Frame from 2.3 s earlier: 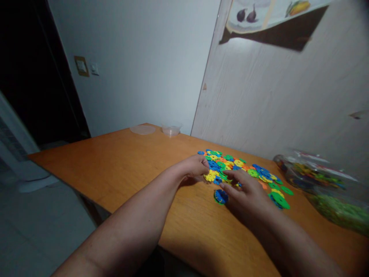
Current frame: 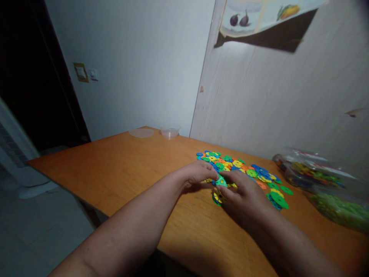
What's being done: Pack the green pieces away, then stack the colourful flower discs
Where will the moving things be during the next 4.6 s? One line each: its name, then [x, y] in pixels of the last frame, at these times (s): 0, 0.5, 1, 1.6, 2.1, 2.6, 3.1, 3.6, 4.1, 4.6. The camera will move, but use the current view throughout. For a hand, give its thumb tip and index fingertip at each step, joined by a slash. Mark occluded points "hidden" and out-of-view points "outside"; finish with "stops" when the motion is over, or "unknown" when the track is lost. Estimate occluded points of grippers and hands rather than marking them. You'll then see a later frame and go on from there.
green flower disc: [221, 182] [220, 196] [220, 195] [218, 196] hidden hidden hidden hidden hidden hidden
green flower disc: hidden [199, 170] [201, 172] [203, 175] [221, 191] [218, 194] [218, 196] [218, 196] hidden hidden
yellow flower disc: hidden hidden hidden hidden hidden [195, 171] [202, 173] [222, 186] [220, 195] [220, 195]
left hand: [220, 180]/[217, 178] [198, 166]/[196, 169] unknown
right hand: [220, 187]/[217, 175] [218, 203]/[216, 191] [216, 201]/[216, 192] [220, 187]/[220, 172] [221, 195]/[219, 188] [220, 193]/[220, 187] [223, 185]/[222, 177] [221, 193]/[220, 186] [231, 182]/[229, 183] [232, 178]/[230, 175]

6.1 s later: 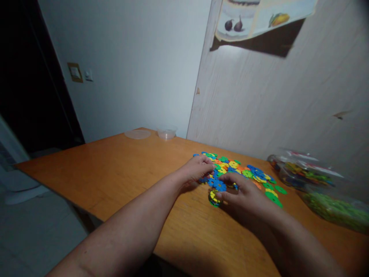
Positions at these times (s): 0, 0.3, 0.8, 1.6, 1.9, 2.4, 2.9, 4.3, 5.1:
blue flower disc: [220, 186] [218, 195] [218, 194] [215, 196] [215, 196] hidden hidden hidden hidden
blue flower disc: hidden hidden [205, 173] [213, 177] [218, 183] [219, 193] [218, 194] hidden hidden
orange flower disc: hidden hidden hidden hidden hidden hidden [201, 177] [217, 194] [217, 194]
yellow flower disc: hidden hidden hidden hidden hidden hidden hidden [203, 176] [221, 182]
left hand: [216, 170]/[212, 168] [208, 170]/[207, 169] [204, 183]/[203, 176] [210, 174]/[210, 173] [215, 176]/[215, 170] [200, 183]/[197, 178] [198, 181]/[197, 177] [201, 182]/[200, 177] [222, 183]/[222, 173]
right hand: [220, 191]/[218, 182] [218, 204]/[217, 191] [215, 202]/[216, 194] [219, 185]/[219, 171] [218, 189]/[217, 181] [216, 198]/[217, 188] [219, 184]/[221, 179] [225, 186]/[225, 187] [219, 187]/[218, 180]

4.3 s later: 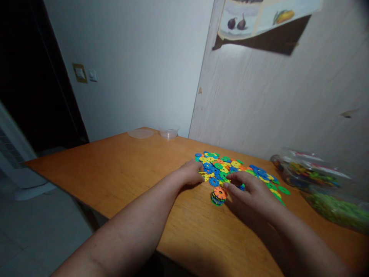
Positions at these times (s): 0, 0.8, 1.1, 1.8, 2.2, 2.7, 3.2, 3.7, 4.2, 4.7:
yellow flower disc: [205, 175] [223, 181] [222, 190] [219, 193] [219, 193] hidden hidden hidden hidden hidden
yellow flower disc: hidden hidden [206, 179] [206, 179] [215, 175] [222, 188] [221, 193] [219, 194] [236, 207] [293, 228]
stack of colourful flower discs: [219, 197] [219, 197] [219, 197] [219, 197] [219, 197] [219, 197] [219, 197] [218, 197] [235, 211] [291, 230]
left hand: [203, 181]/[202, 176] [224, 182]/[224, 173] [209, 172]/[210, 168] [204, 185]/[202, 180] [214, 174]/[213, 171] [217, 174]/[213, 173] [214, 179]/[210, 180] [212, 183]/[208, 182] stops
right hand: [227, 185]/[227, 186] [221, 186]/[220, 179] [222, 195]/[224, 190] [223, 183]/[227, 185] [223, 185]/[222, 173] [223, 195]/[224, 191] [223, 202]/[221, 185] [217, 204]/[212, 194] [232, 214]/[229, 208] [284, 233]/[280, 225]

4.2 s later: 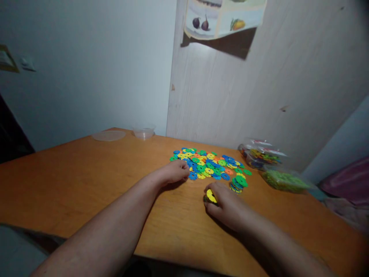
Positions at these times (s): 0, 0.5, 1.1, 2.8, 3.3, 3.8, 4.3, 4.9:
yellow flower disc: [212, 195] [254, 201] [254, 194] stops
stack of colourful flower discs: [210, 199] [252, 204] [253, 197] stops
green flower disc: hidden hidden hidden hidden [202, 171] [203, 172] [191, 191] [191, 191]
left hand: [190, 178]/[187, 177] [191, 178]/[187, 177] [190, 178]/[187, 177] [185, 169]/[181, 173] [182, 168]/[181, 172] [183, 170]/[183, 173] stops
right hand: [209, 202]/[207, 197] [248, 207]/[246, 202] [245, 201]/[247, 193] [267, 191]/[265, 185] [203, 173]/[200, 167] [204, 168]/[202, 167] [199, 173]/[198, 170] [199, 172]/[201, 178]

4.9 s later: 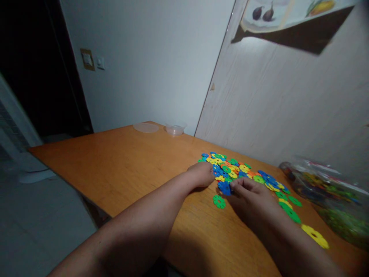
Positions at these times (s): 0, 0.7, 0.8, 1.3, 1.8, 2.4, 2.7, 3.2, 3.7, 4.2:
blue flower disc: [225, 188] [219, 202] [219, 202] [219, 202] [219, 202] [219, 202] [219, 202] [219, 202] [219, 202] hidden
blue flower disc: hidden [222, 186] [222, 186] [222, 186] [223, 188] [226, 191] [226, 190] [232, 185] [221, 196] [218, 200]
left hand: [214, 176]/[212, 179] [212, 176]/[210, 178] [211, 176]/[210, 178] [216, 182]/[213, 186] [222, 187]/[223, 190] [217, 189]/[219, 190] [218, 190]/[221, 189] [226, 184]/[226, 182] [219, 174]/[220, 171] [209, 166]/[208, 167]
right hand: [232, 183]/[233, 191] [225, 188]/[226, 185] [223, 187]/[224, 185] [224, 190]/[225, 190] [223, 189]/[224, 188] [226, 192]/[232, 196] [225, 193]/[231, 191] [234, 179]/[230, 186] [222, 200]/[221, 191] [218, 206]/[218, 201]

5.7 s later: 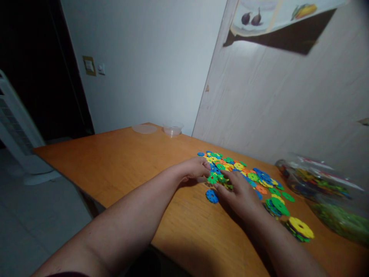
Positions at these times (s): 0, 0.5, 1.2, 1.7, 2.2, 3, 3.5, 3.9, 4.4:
green flower disc: [213, 178] [213, 193] [212, 197] [212, 197] hidden hidden hidden hidden hidden
yellow flower disc: hidden hidden [230, 183] [220, 187] [212, 197] [212, 197] [212, 197] [212, 197] hidden
light green flower disc: hidden hidden hidden hidden hidden [228, 186] [229, 184] [215, 193] [213, 195]
left hand: [209, 177]/[208, 176] [211, 178]/[209, 176] [210, 179]/[207, 176] [211, 177]/[208, 175] [211, 178]/[207, 176] [211, 179]/[207, 178] [212, 179]/[207, 178] [205, 198]/[208, 190] [204, 204]/[206, 193]
right hand: [217, 185]/[220, 173] [214, 199]/[217, 200] [235, 186]/[235, 189] [223, 181]/[225, 188] [225, 183]/[227, 187] [227, 188]/[233, 192] [228, 186]/[232, 186] [217, 186]/[219, 193] [214, 192]/[218, 195]

